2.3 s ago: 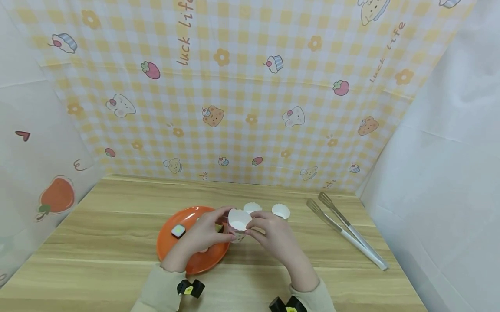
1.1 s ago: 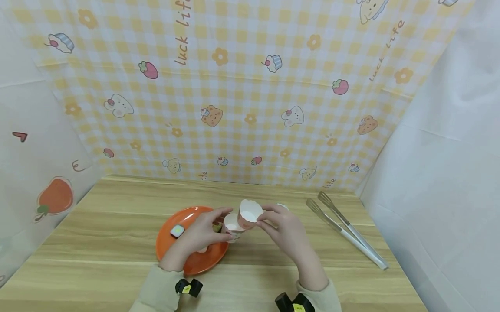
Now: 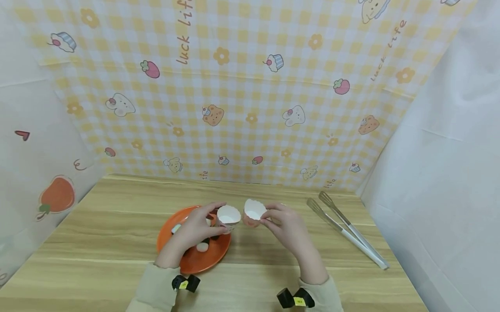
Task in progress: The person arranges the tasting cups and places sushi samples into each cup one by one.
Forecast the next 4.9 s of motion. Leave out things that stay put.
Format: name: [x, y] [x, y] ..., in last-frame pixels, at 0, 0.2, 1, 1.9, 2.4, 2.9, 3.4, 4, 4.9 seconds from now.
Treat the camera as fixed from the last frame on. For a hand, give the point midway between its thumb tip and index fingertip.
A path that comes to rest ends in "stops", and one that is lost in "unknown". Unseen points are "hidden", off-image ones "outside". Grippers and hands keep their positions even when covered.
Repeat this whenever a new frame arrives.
pink paper cup: [254, 212] [254, 214] [253, 227] [251, 231] stops
right hand: [258, 224] [258, 225] [257, 237] [255, 240] [254, 241] [254, 239] [254, 238] [255, 235] [253, 230]

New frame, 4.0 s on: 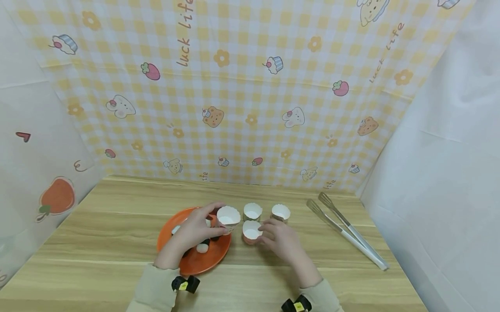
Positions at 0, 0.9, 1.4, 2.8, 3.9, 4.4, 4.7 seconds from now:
pink paper cup: [229, 218] [230, 218] [232, 220] [237, 225] [238, 226] stops
white patterned paper cup: [228, 225] [230, 226] [231, 228] [235, 233] stops
left hand: [225, 219] [226, 221] [229, 222] [234, 226] stops
right hand: [255, 236] [252, 231] [249, 232] [239, 238] [241, 241] [243, 239] [245, 238]

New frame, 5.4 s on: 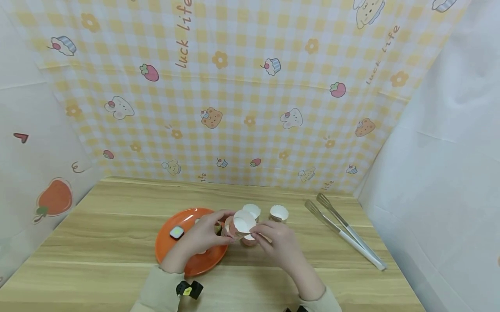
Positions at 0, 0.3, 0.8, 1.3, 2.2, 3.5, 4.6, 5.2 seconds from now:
pink paper cup: [243, 224] [247, 222] [260, 216] [274, 212] [283, 225] [284, 230] [283, 234] [283, 235]
right hand: [248, 237] [252, 234] [266, 228] [278, 223] [287, 236] [288, 242] stops

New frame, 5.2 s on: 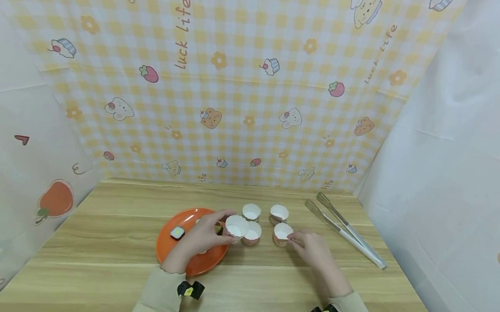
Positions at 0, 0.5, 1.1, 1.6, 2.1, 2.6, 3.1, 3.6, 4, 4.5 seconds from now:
white patterned paper cup: [236, 228] [236, 228] [237, 229] [237, 229] [239, 229] [240, 230] [242, 232] [245, 233] stops
left hand: [235, 228] [235, 227] [235, 227] [235, 227] [237, 228] [239, 228] [240, 230] [242, 232] [244, 235] [245, 235]
right hand: [286, 244] [287, 241] [288, 239] [286, 236] [279, 234] [268, 232] [256, 237] [251, 242] [251, 245] [252, 247]

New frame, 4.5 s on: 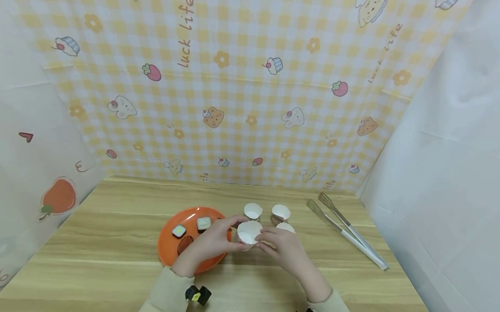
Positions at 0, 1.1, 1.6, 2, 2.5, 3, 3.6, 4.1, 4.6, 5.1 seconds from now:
white patterned paper cup: [249, 235] [252, 239] [256, 245] [257, 247] [257, 252] [255, 256] stops
left hand: [247, 234] [217, 223] [194, 218] [175, 216] [156, 214] [149, 219] [155, 226] [160, 229] [162, 232] [162, 234]
right hand: [254, 246] [258, 248] [261, 253] [262, 258] [262, 263] [260, 265] [259, 266] [259, 266] [259, 264] [261, 256]

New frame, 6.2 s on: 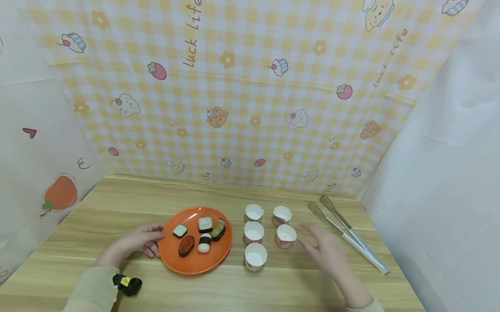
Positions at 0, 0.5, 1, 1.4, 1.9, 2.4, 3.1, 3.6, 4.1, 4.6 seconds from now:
right hand: [297, 235] [320, 230] [333, 228] [341, 229] [348, 233] [350, 237] [349, 239] stops

